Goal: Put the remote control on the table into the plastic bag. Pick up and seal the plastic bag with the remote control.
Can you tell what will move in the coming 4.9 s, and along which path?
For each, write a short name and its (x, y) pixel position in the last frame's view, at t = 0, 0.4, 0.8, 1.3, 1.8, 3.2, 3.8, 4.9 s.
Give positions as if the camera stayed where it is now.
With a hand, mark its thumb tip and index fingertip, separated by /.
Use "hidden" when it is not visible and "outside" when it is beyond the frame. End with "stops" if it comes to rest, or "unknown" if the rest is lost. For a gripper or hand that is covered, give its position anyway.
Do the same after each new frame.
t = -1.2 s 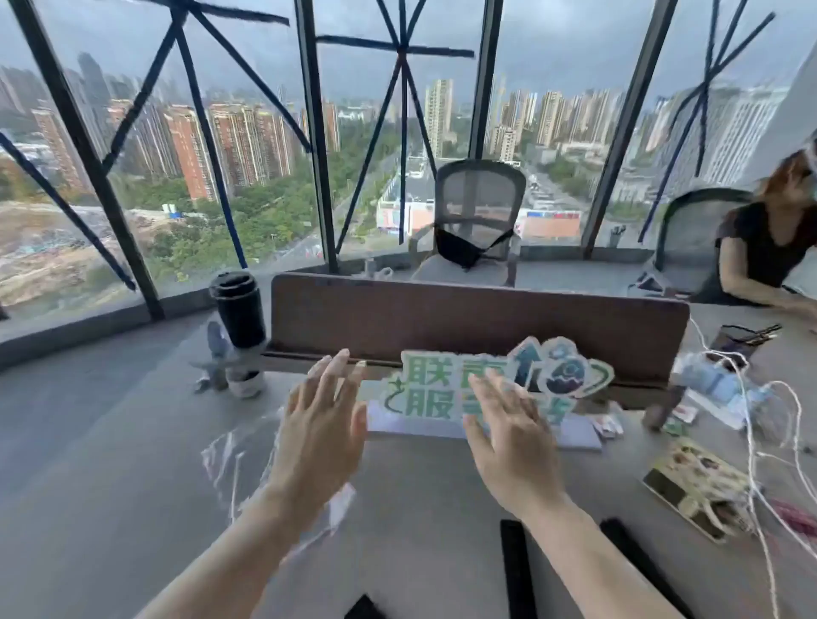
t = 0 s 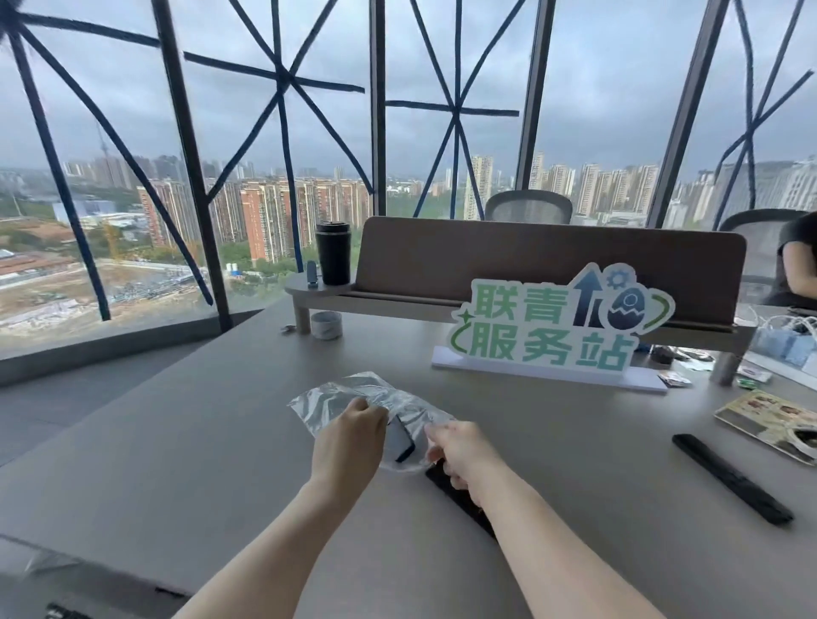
clear plastic zip bag: (370, 419) (372, 425) (380, 427) (401, 443) (473, 452) (461, 435) (556, 508) (563, 485)
black remote control: (400, 440) (400, 440) (400, 440) (400, 440) (400, 440) hidden (579, 565) (535, 575)
black remote control: (463, 500) (481, 515) (509, 489) (408, 441) (408, 441) hidden (550, 547) (542, 525)
black remote control: (731, 477) (731, 477) (731, 477) (731, 477) (724, 482) hidden (493, 536) (500, 501)
left hand: (377, 416)/(372, 437) (385, 426)/(392, 422) (419, 426)/(421, 434) (442, 428)/(451, 430) (509, 404)/(517, 400) (406, 409)/(419, 389) (443, 367)/(447, 360) (536, 318)/(534, 329)
right hand: (426, 430)/(425, 444) (491, 531)/(525, 542) (538, 480)/(551, 509) (635, 481)/(615, 472) (727, 497)/(744, 509) (554, 399)/(544, 391) (619, 343)/(625, 369) (548, 322)/(551, 334)

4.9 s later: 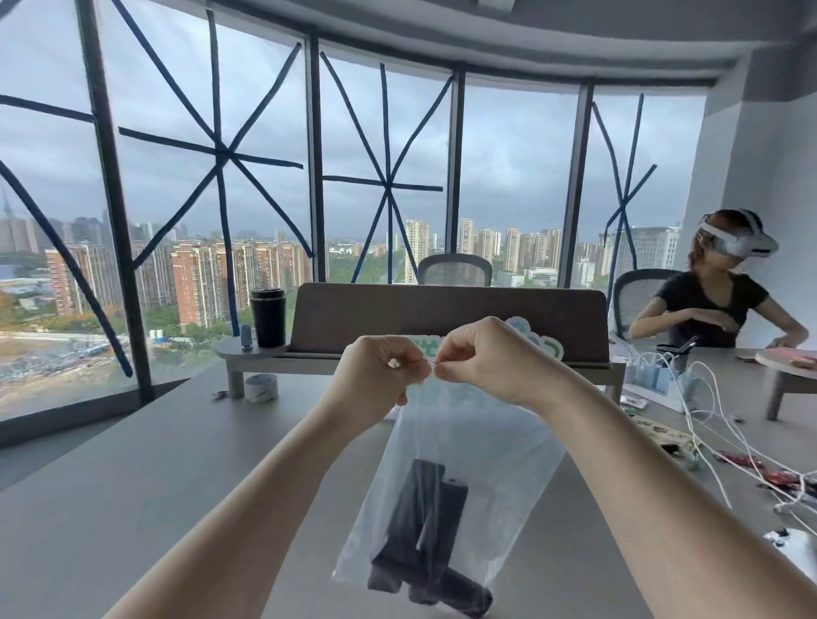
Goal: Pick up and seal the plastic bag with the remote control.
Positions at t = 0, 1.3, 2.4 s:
clear plastic zip bag: (440, 491) (374, 478) (271, 441)
black remote control: (437, 583) (369, 580) hidden
black remote control: (439, 536) (377, 533) hidden
black remote control: (407, 523) (340, 525) hidden
left hand: (424, 365)/(423, 373) (303, 365)/(309, 362) (195, 474)/(202, 466)
right hand: (431, 367)/(435, 376) (463, 374)/(476, 393) (326, 454)/(325, 456)

